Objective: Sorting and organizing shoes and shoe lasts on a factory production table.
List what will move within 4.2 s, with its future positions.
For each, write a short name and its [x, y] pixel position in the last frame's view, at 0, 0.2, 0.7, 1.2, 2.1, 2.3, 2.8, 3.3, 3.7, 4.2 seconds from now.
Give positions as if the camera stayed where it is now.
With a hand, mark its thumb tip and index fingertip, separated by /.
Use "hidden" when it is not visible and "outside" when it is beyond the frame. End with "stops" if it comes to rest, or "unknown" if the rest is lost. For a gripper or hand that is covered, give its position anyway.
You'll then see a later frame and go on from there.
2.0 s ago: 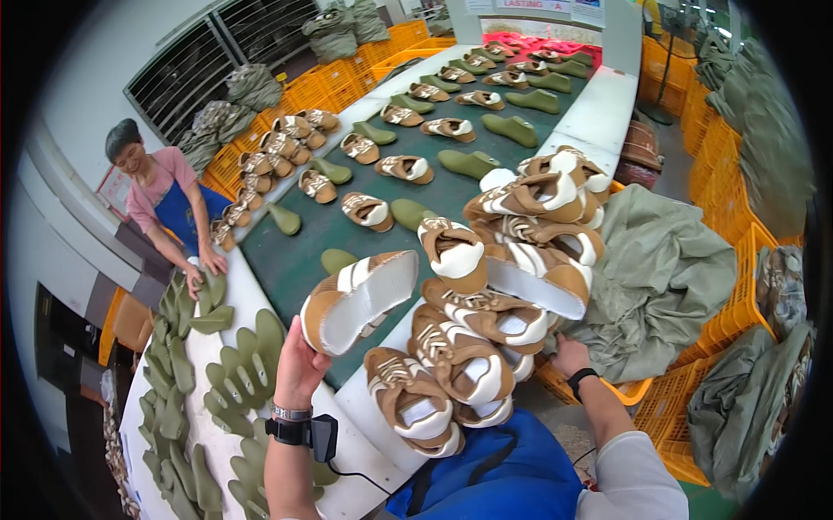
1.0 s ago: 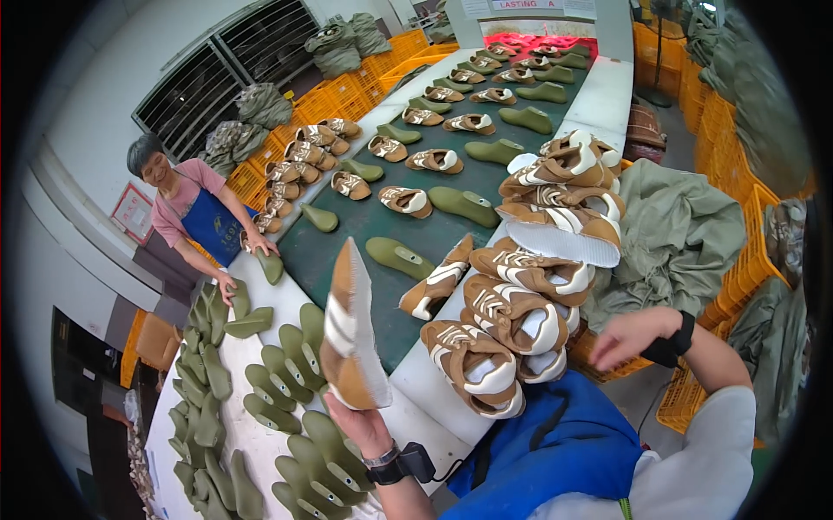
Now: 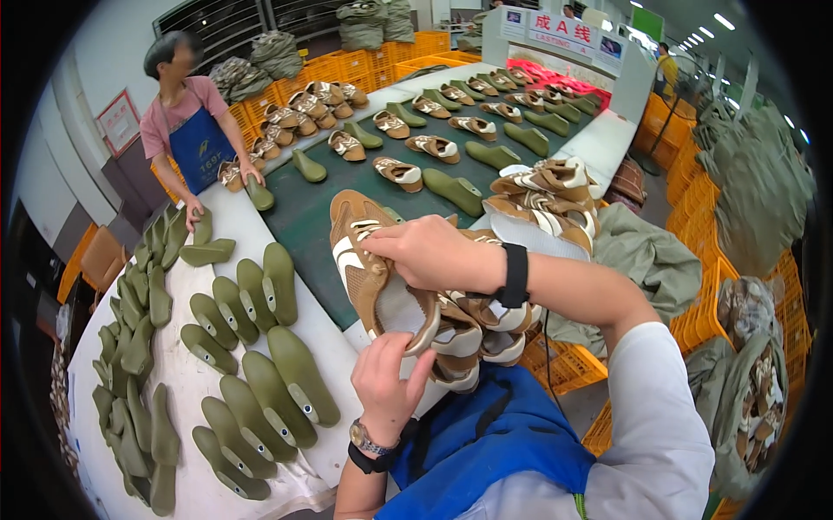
brown and white sneaker upper: [381, 270] [385, 285] [356, 310] [365, 243] [354, 192] stops
brown and white sneaker upper: [444, 222] [444, 222] [444, 222] [446, 226] [448, 231] [455, 217] [448, 265] [432, 370] hidden hidden
left hand: [430, 350]/[407, 344] [346, 333]/[313, 306] [328, 311]/[357, 284] [352, 306]/[365, 297] [373, 327]/[371, 321] [366, 320]/[366, 315] [336, 358]/[333, 349] [331, 367]/[332, 337] [329, 349]/[316, 332] [290, 353]/[306, 339]
right hand: [399, 256]/[369, 251] [395, 262]/[364, 253] [399, 294]/[372, 264] [391, 252]/[384, 237] [411, 272]/[401, 269] [426, 249]/[426, 247] [407, 198]/[406, 186] [498, 369]/[489, 343] [490, 400]/[486, 369] [475, 413]/[494, 404]

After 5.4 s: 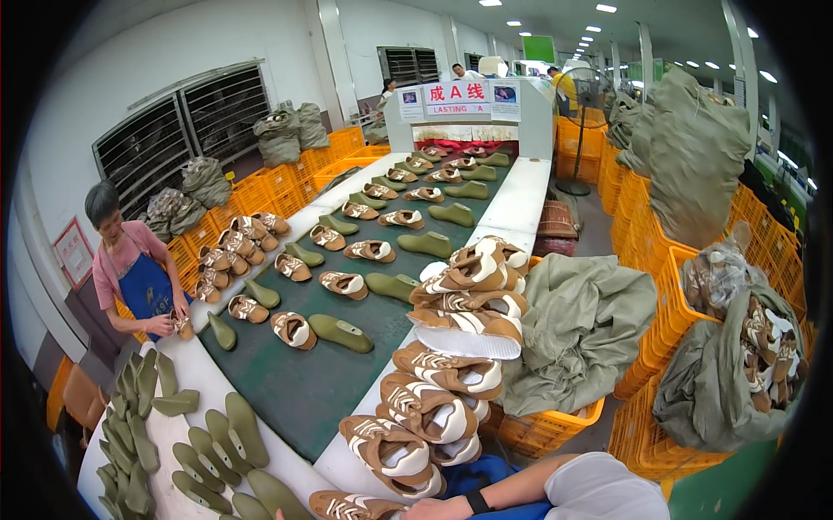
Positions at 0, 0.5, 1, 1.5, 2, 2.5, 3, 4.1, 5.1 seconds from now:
brown and white sneaker upper: [354, 507] [359, 510] [361, 506] [361, 501] [356, 504] [369, 509] [324, 484] [249, 381] [246, 384]
green shoe last: [279, 497] [297, 518] [288, 496] [293, 395] [300, 391] [300, 383] stops
left hand: outside/[278, 512] outside [282, 517]/[282, 509] [306, 410]/[288, 393] [310, 398]/[292, 381] [315, 437]/[315, 407] [368, 505]/[355, 484] [270, 401]/[260, 398] [254, 446]/[245, 461]
right hand: outside outside outside outside outside outside outside/[371, 510] outside outside

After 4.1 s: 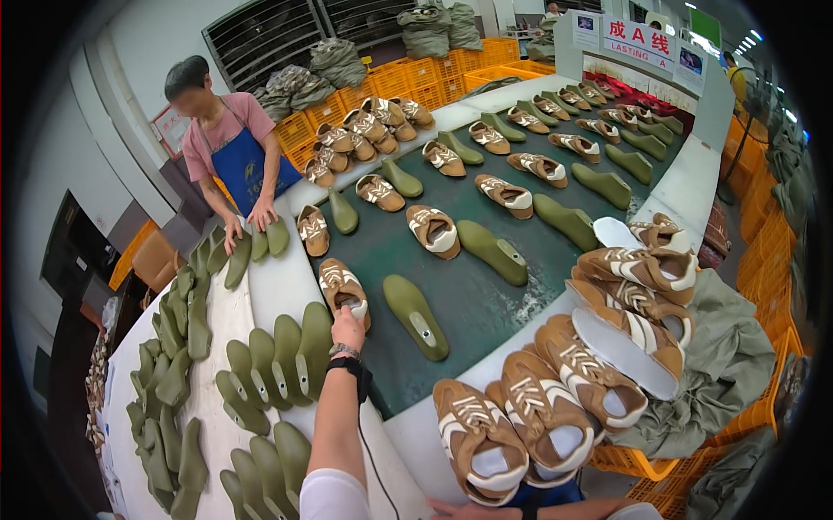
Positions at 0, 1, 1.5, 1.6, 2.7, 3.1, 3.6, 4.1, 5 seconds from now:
green shoe last: [315, 347] [322, 360] [397, 456] [398, 457] [416, 449] [422, 443] [424, 433] stops
green shoe last: [290, 359] [290, 357] [350, 469] [350, 469] [374, 455] [379, 448] stops
green shoe last: [268, 368] [268, 368] [268, 368] [268, 368] [268, 368] [268, 368] [268, 368] [282, 351] [316, 338]
green shoe last: [247, 373] [247, 373] [247, 373] [247, 373] [247, 373] [247, 373] [247, 373] [258, 348] [287, 328]
green shoe last: [242, 402] [242, 402] [242, 402] [242, 402] [242, 402] [242, 402] [237, 400] [249, 375] [269, 366]
green shoe last: [293, 454] [293, 454] [293, 454] [299, 458] [342, 444] stops
green shoe last: [269, 471] [269, 471] [269, 471] [270, 474] [321, 469] stops
green shoe last: [251, 482] [251, 482] [251, 482] [251, 482] [255, 492] [279, 475] [289, 467] stops
green shoe last: [236, 495] [236, 495] [236, 495] [236, 495] [240, 503] [263, 489] [276, 490] stops
green shoe last: [199, 325] [199, 325] [199, 325] [199, 325] [199, 325] [199, 325] [199, 325] [199, 325] [227, 366]
left hand: [360, 319]/[350, 312] [323, 370]/[305, 380] [343, 500]/[310, 486] [323, 497]/[290, 487] [251, 502]/[225, 497] [273, 501]/[253, 489] [238, 402]/[223, 402] [254, 376]/[248, 364] [234, 405]/[213, 386]
right hand: [446, 517]/[436, 514] [450, 512]/[437, 505] [399, 502]/[394, 469] [396, 502]/[390, 470] [372, 488]/[369, 473] [376, 487]/[372, 472] [379, 491]/[375, 477] stops

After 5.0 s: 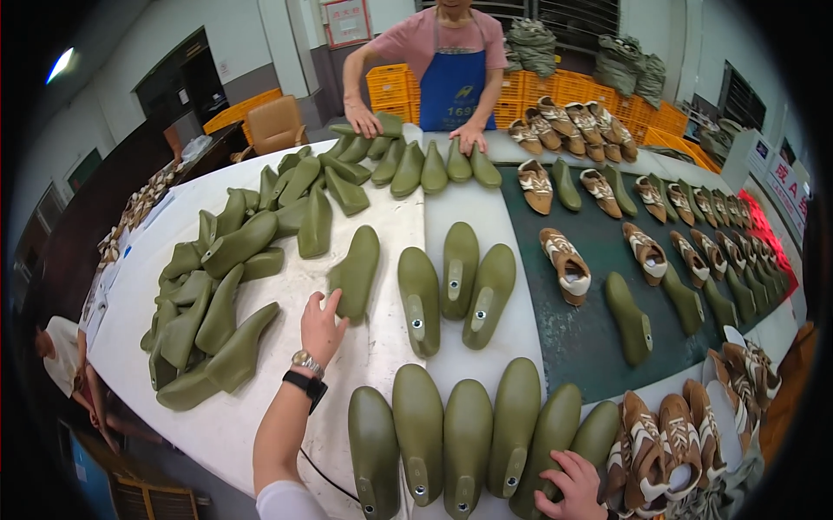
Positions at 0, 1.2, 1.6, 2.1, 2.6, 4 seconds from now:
green shoe last: [355, 273] [407, 296] stops
green shoe last: [242, 348] [248, 335] [246, 351] [375, 320] stops
green shoe last: [220, 311] [220, 311] [220, 311] [220, 311] [217, 313] [386, 371]
left hand: [341, 322]/[329, 288] [256, 365]/[228, 333] [274, 392]/[235, 361] [297, 317]/[293, 310] [229, 351]/[197, 322] outside/[637, 487]
right hand: [542, 491]/[548, 473] [534, 493]/[541, 478] [534, 491]/[540, 476] [536, 491]/[543, 475] [539, 495]/[544, 476] [642, 513]/[646, 501]

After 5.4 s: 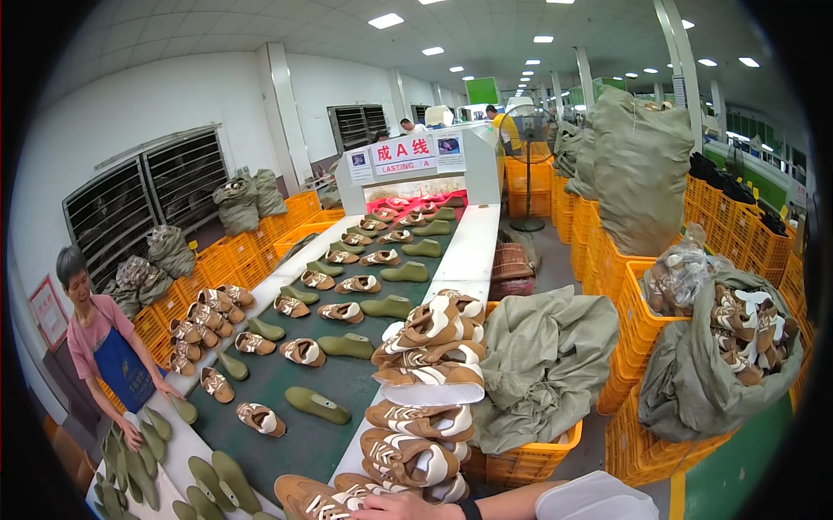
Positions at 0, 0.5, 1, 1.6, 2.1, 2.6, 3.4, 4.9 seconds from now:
brown and white sneaker upper: [316, 500] [343, 501] outside outside outside [329, 511] [347, 518] outside
green shoe last: [236, 481] [236, 481] [236, 481] [236, 481] [236, 481] [236, 481] [234, 483] [292, 454]
left hand: outside outside/[331, 517] unknown
right hand: outside/[357, 515] [386, 514]/[373, 501] outside/[378, 512] outside/[378, 514] outside/[375, 517] outside/[347, 504] outside outside

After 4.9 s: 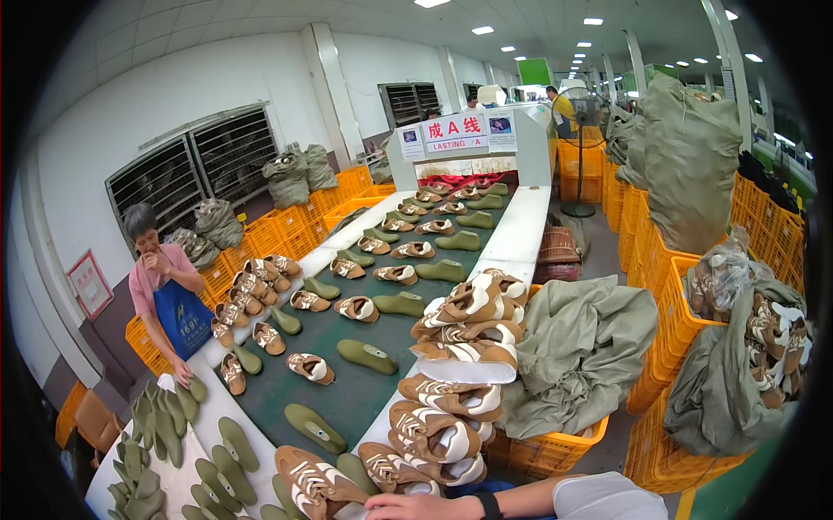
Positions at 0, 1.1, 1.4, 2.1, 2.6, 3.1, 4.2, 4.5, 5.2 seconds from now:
brown and white sneaker upper: [320, 485] [275, 412] [284, 408] stops
brown and white sneaker upper: [397, 471] [397, 471] [397, 471] [397, 471] [397, 471] [397, 473] [393, 467] [364, 477] [368, 472]
left hand: outside [291, 440]/[269, 422] [333, 450]/[332, 422] outside outside [425, 510]/[416, 498] [420, 510]/[405, 486] [373, 505]/[362, 482] [398, 515]/[342, 484]
right hand: outside/[374, 517] [425, 511]/[419, 494] [424, 510]/[415, 493] [488, 443]/[487, 431] [489, 404]/[487, 394] [469, 475]/[472, 461] [470, 381]/[466, 365] outside/[398, 513] [399, 503]/[380, 484]

